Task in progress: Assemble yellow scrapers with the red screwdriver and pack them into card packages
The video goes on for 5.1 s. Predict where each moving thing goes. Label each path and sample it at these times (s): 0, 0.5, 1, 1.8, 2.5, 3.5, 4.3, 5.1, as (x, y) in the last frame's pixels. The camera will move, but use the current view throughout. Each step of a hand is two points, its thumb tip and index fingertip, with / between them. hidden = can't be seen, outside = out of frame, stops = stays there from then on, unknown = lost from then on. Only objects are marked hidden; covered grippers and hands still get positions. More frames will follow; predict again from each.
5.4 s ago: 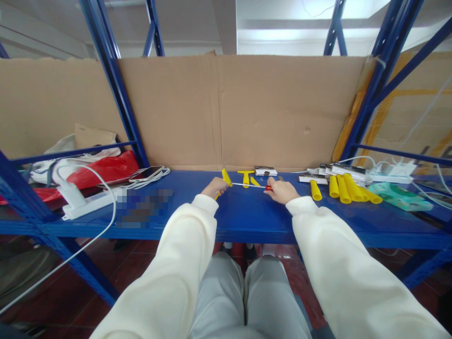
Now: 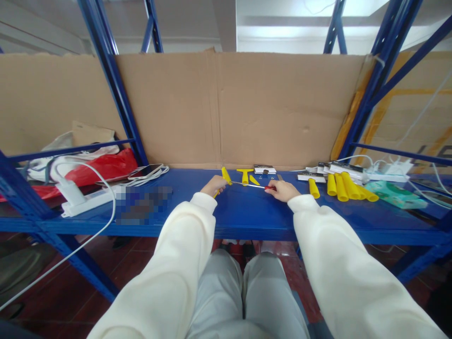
left hand: (231, 183)/(230, 185) (230, 183)/(230, 185) (228, 183)/(230, 184) (228, 184)/(230, 184) (229, 183)/(230, 184) (228, 183)/(229, 185) (226, 189)/(229, 178) (230, 185)/(236, 177)
right hand: (266, 189)/(268, 190) (266, 189)/(268, 190) (266, 190)/(268, 191) (265, 192)/(267, 189) (265, 191)/(268, 191) (265, 191)/(267, 191) (266, 191)/(266, 192) (267, 180)/(260, 178)

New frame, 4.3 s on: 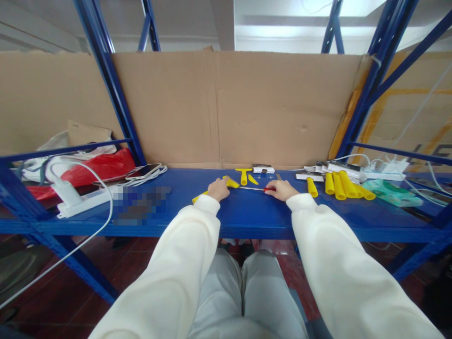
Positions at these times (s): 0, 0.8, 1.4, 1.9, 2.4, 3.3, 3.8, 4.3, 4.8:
yellow scraper: (226, 184) (232, 179) (235, 181) (238, 179) (239, 177) (240, 177) (241, 177) (240, 173) (237, 183)
left hand: (225, 189)/(227, 177) (229, 184)/(235, 176) (231, 187)/(238, 180) (235, 184)/(241, 177) (237, 184)/(244, 177) (237, 183)/(243, 176) (235, 186)/(246, 175) (233, 182)/(244, 171) (244, 175)/(238, 162)
right hand: (264, 190)/(264, 191) (265, 179)/(259, 177) (263, 182)/(261, 182) (251, 175)/(254, 178) (244, 179)/(247, 181) (245, 178)/(246, 178) (246, 177)/(249, 178) (256, 170)/(252, 172) (271, 178)/(268, 174)

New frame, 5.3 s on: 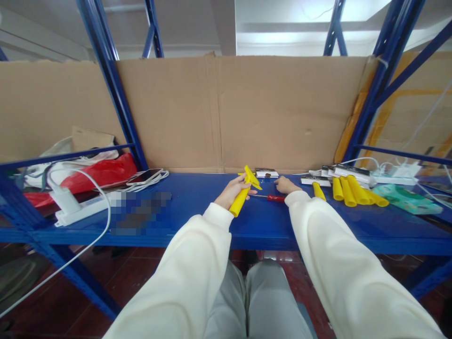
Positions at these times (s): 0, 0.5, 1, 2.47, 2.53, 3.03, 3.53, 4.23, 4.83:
left hand: (251, 185)/(246, 172) (253, 188)/(251, 174) (253, 191)/(248, 177) (253, 191)/(251, 178) (253, 191)/(251, 178) (253, 191)/(254, 178) (254, 191)/(254, 177) (254, 190)/(254, 175) (254, 188)/(254, 173)
right hand: (277, 185)/(272, 183) (280, 186)/(276, 186) (274, 185)/(274, 184) (250, 181)/(254, 179) stops

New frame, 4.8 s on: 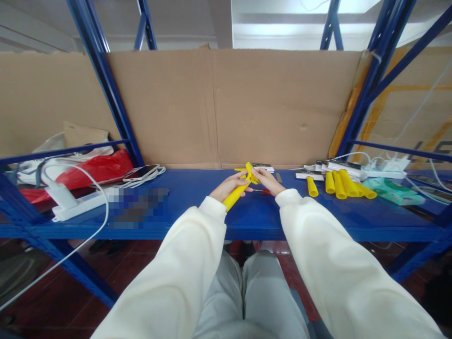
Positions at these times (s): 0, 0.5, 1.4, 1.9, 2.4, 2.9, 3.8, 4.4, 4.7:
yellow scraper: (240, 187) (225, 182) (225, 184) stops
red screwdriver: (264, 191) (264, 191) (263, 185) (266, 175) stops
left hand: (250, 183)/(250, 168) (231, 171)/(222, 162) (230, 176)/(219, 167) (230, 180)/(223, 169) stops
right hand: (249, 169)/(250, 174) (258, 188)/(264, 189) (265, 187)/(266, 185) (269, 179)/(270, 176) stops

